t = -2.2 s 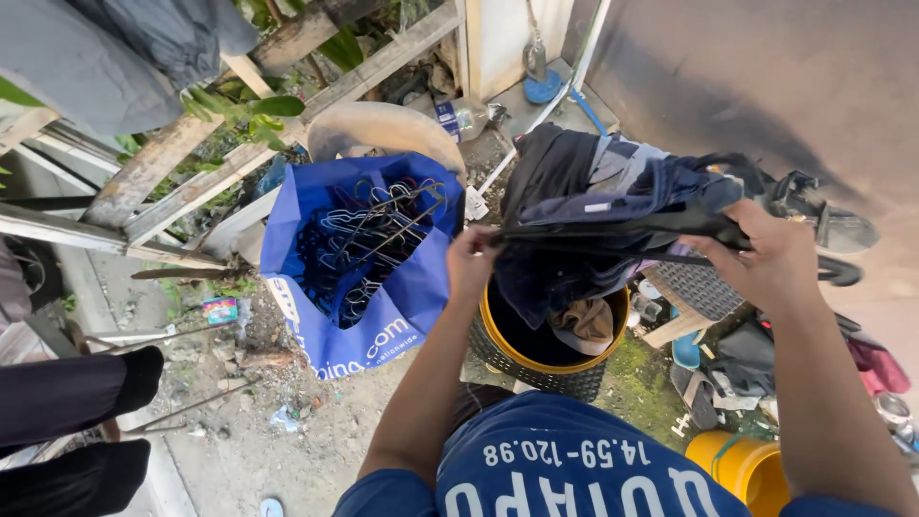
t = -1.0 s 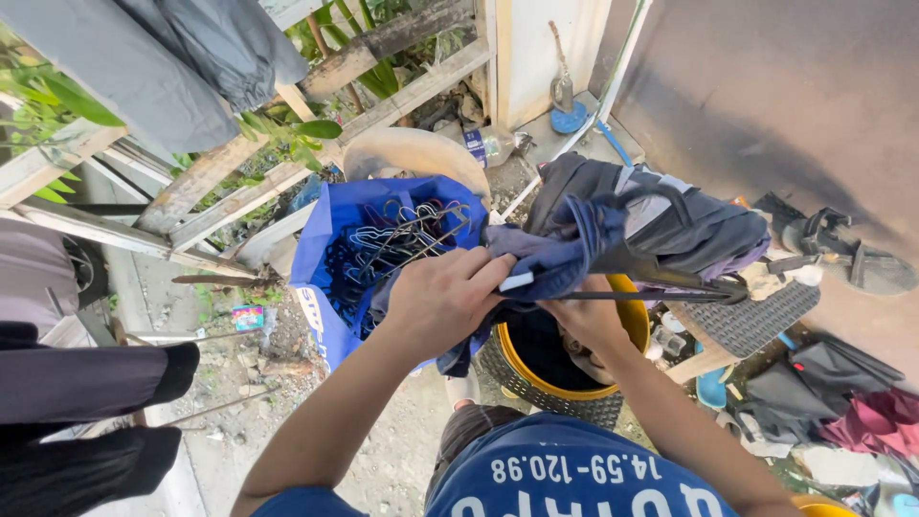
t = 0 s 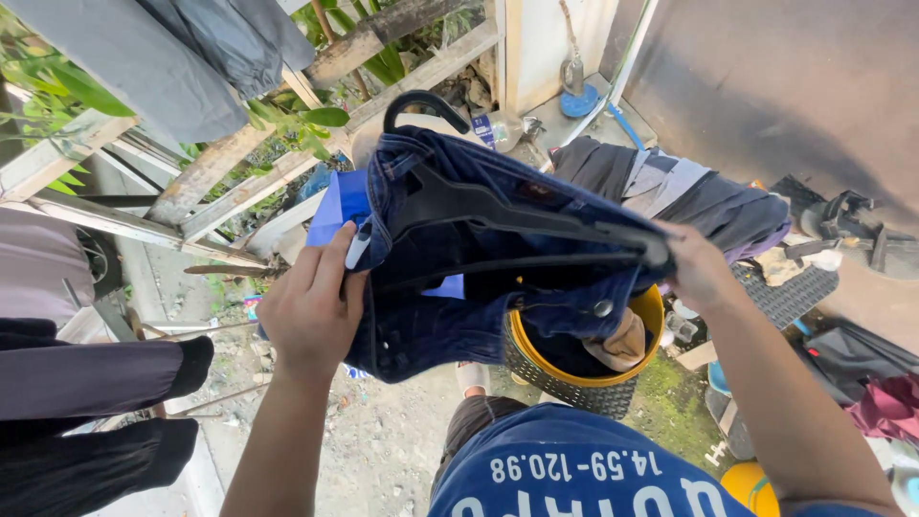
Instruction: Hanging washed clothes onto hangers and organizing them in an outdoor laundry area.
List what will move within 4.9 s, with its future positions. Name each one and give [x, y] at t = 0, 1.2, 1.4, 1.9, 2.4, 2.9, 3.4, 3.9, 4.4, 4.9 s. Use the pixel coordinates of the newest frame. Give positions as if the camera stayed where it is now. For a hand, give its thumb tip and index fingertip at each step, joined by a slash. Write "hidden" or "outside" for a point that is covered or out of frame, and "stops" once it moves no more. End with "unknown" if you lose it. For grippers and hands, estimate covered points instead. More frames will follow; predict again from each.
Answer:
blue denim jeans: [481, 251] [520, 275] [524, 247] [534, 266] [534, 194] [613, 297] [708, 235] [717, 230] [654, 203] [648, 197]
thick black plastic hanger: [481, 213] [513, 254] [539, 226] [545, 150] [552, 53] [720, 85] outside [776, 180] [732, 140] [690, 150]
beige cloth: [622, 342] [622, 342] [622, 342] [622, 342] [622, 342] [622, 342] [622, 342] [622, 342] [622, 342] [592, 234]
left hand: [361, 265]/[351, 225] [409, 313]/[406, 276] [443, 322]/[448, 284] [422, 297]/[413, 270] [567, 322]/[546, 265] [595, 322]/[557, 246] [575, 399]/[604, 278] [527, 246]/[527, 226] [531, 205]/[518, 182] [547, 278]/[540, 261]
right hand: [638, 243]/[619, 229] [641, 210]/[652, 190] [628, 178]/[635, 147] [633, 246]/[634, 194] [564, 293]/[566, 244] [648, 304]/[640, 271] [806, 242]/[755, 230] [662, 195]/[701, 170] [671, 156]/[680, 155] [571, 321]/[569, 288]

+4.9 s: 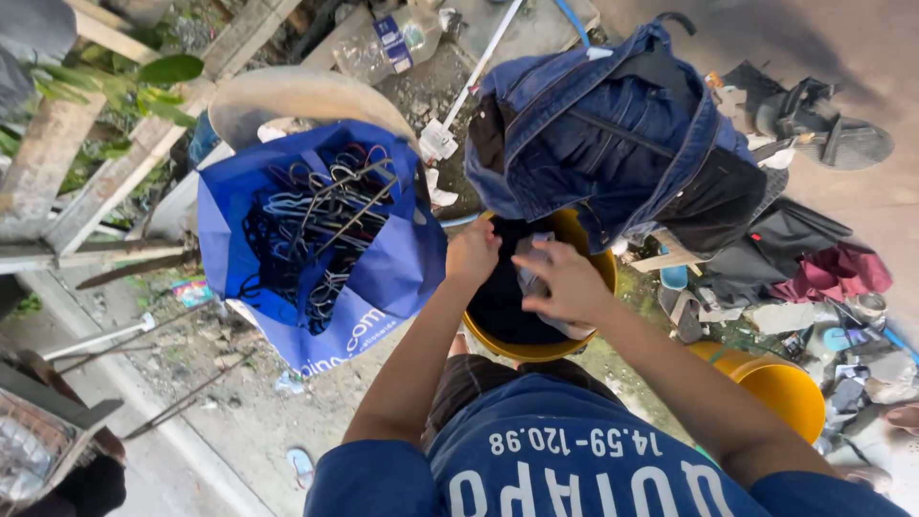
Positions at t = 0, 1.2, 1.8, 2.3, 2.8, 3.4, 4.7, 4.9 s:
dark navy jeans: [503, 294] [528, 304] [518, 311] [244, 413] [311, 460] [309, 394] [373, 313] [368, 315]
thin black plastic hanger: hidden hidden hidden hidden hidden [249, 264] [249, 264] [220, 251]
beige cloth: [553, 280] [615, 281] [626, 272] [571, 259] [547, 256] stops
left hand: [501, 245]/[491, 224] [491, 332]/[499, 263] [431, 331]/[447, 310] [347, 377]/[354, 321] [278, 451]/[262, 342] [335, 335]/[300, 309] [319, 310]/[328, 302] [317, 317]/[303, 305]
right hand: [533, 296]/[527, 260] [616, 346]/[596, 295] [635, 270]/[647, 256] [562, 281]/[556, 251] [418, 444]/[405, 346] [362, 299]/[332, 302] [362, 195]/[348, 170] [368, 206]/[358, 175]

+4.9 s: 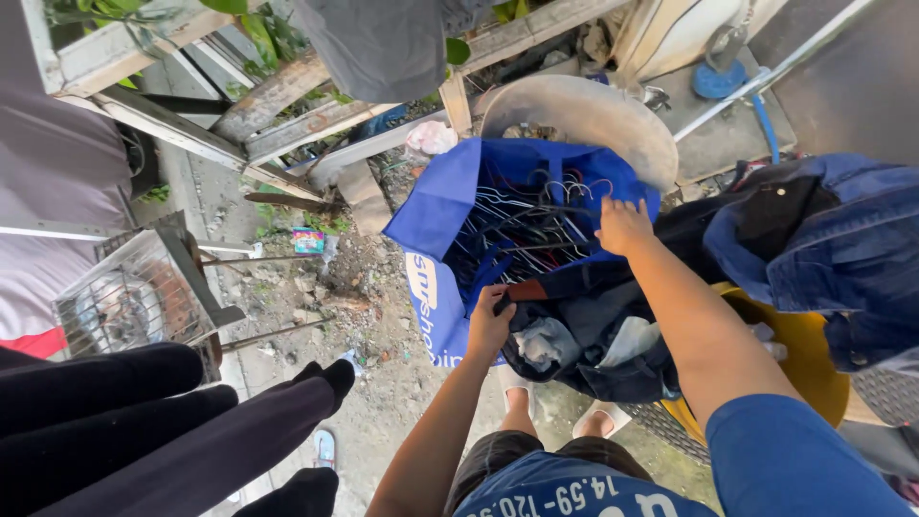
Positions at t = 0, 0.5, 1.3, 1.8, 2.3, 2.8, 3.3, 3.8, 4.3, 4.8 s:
dark navy jeans: [603, 330] [618, 315] [626, 326] [614, 320] [611, 322] [636, 335] [637, 338] [641, 343] [643, 307] [660, 332]
thin black plastic hanger: [553, 215] [569, 194] outside [682, 356] [631, 356] [700, 424] outside outside [804, 445] outside
left hand: [513, 304]/[504, 287] [516, 299]/[501, 292] [521, 312]/[517, 286] [521, 291]/[526, 283] [501, 291]/[523, 275] [532, 260]/[564, 265] [531, 269]/[546, 275] [535, 260]/[548, 266] [552, 281]/[536, 271] [593, 292]/[560, 285]
right hand: [597, 224]/[603, 193] [647, 201]/[637, 194] [769, 185]/[785, 186] [707, 319]/[705, 330] [641, 319]/[658, 337] [656, 318]/[702, 301] [665, 340]/[698, 289] [677, 286]/[717, 229] [701, 234]/[774, 245] [707, 263]/[781, 271]

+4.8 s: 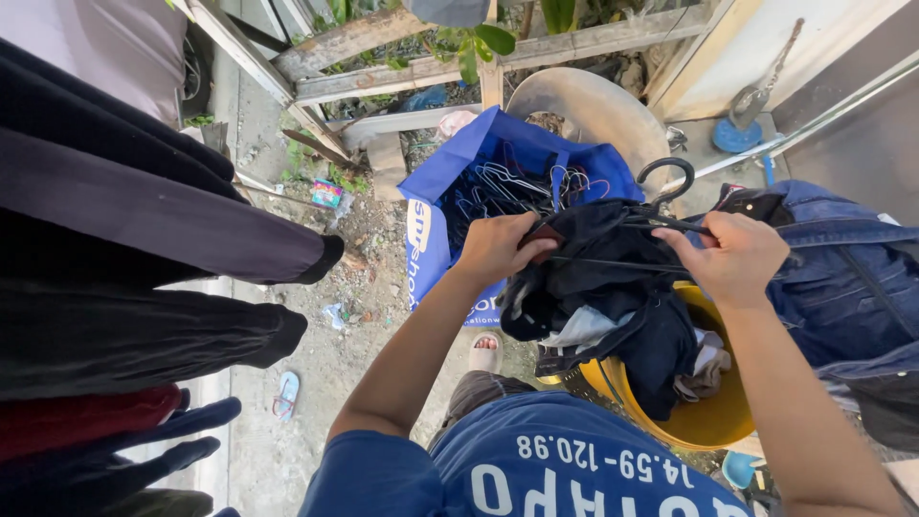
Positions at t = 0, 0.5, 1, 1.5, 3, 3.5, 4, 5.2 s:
dark navy jeans: [603, 287] [591, 272] [622, 260] [641, 240] [701, 61] [684, 10] [758, 138] outside
thin black plastic hanger: [646, 230] [645, 193] [624, 183] [624, 168] hidden hidden outside hidden
left hand: [554, 242]/[529, 233] [535, 214]/[528, 193] [500, 193]/[513, 160] [501, 190]/[510, 162] [398, 16]/outside outside [521, 252]/[512, 205] [822, 285]/[836, 188]
right hand: [653, 235]/[711, 251] [638, 284]/[666, 274] [796, 241]/[794, 216] [773, 220]/[776, 184] unknown

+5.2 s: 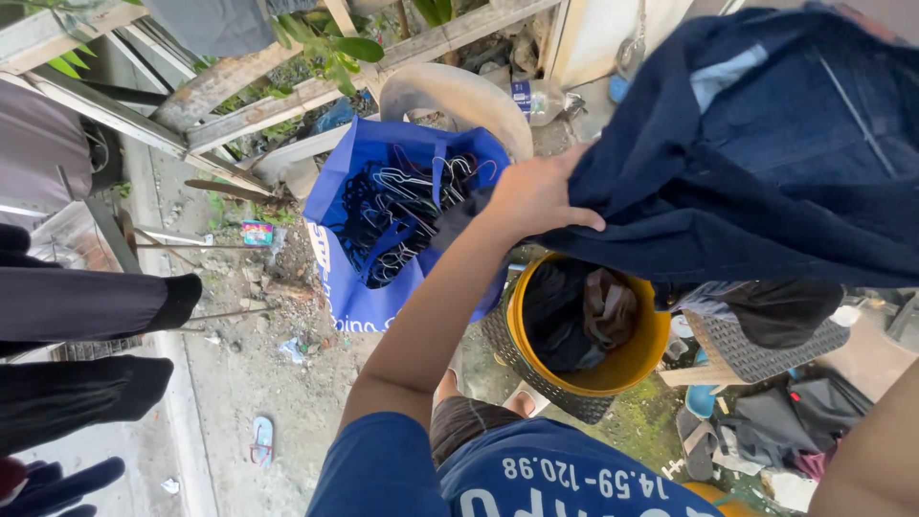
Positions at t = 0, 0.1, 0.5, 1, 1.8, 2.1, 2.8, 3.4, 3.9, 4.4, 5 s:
dark navy jeans: [747, 165] [734, 182] [703, 214] [696, 216] [666, 214] stops
thin black plastic hanger: hidden hidden [778, 187] [755, 179] stops
yellow bucket: [589, 322] [589, 322] [589, 322] [585, 334] [571, 366] [568, 343] [583, 323] [568, 306] stops
dark grey pants: [556, 319] [556, 319] [556, 319] [556, 319] [556, 319] [556, 319] [552, 326] [583, 327] [617, 374] [609, 322] [582, 306]
left hand: [601, 228]/[591, 136] [607, 235]/[595, 157] [582, 237]/[566, 209] [578, 252]/[561, 223] [595, 286]/[589, 261] [512, 319]/[491, 304] [516, 293]/[508, 280] [523, 322]/[535, 362] [592, 324]/[604, 337] [571, 355]/[567, 307] [462, 292]/[496, 279]

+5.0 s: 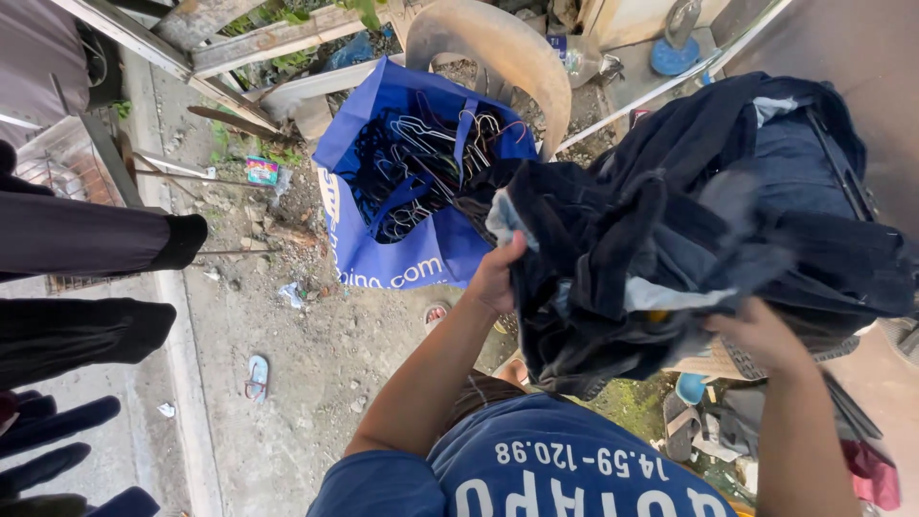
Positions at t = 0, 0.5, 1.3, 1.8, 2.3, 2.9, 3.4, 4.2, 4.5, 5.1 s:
dark navy jeans: [768, 180] [768, 180] [628, 134] [597, 127] [578, 121] stops
dark grey pants: [625, 273] [544, 289] [481, 252] [446, 220] [441, 218] [442, 218] [446, 222] [444, 225] [451, 230] [457, 232]
left hand: [518, 236]/[552, 227] [477, 271]/[494, 262] [444, 259]/[441, 259] [437, 258]/[443, 229] [438, 243]/[438, 229] [442, 243]/[443, 229] [446, 249]/[447, 232] [448, 242]/[446, 235] stops
right hand: [702, 314]/[704, 304] [631, 260]/[608, 257] [507, 207]/[502, 177] [515, 191]/[530, 182] [452, 151]/[461, 145] [484, 148]/[495, 145] [502, 98]/[500, 93] [435, 162]/[461, 147] [432, 154]/[441, 153] [511, 106]/[511, 94]

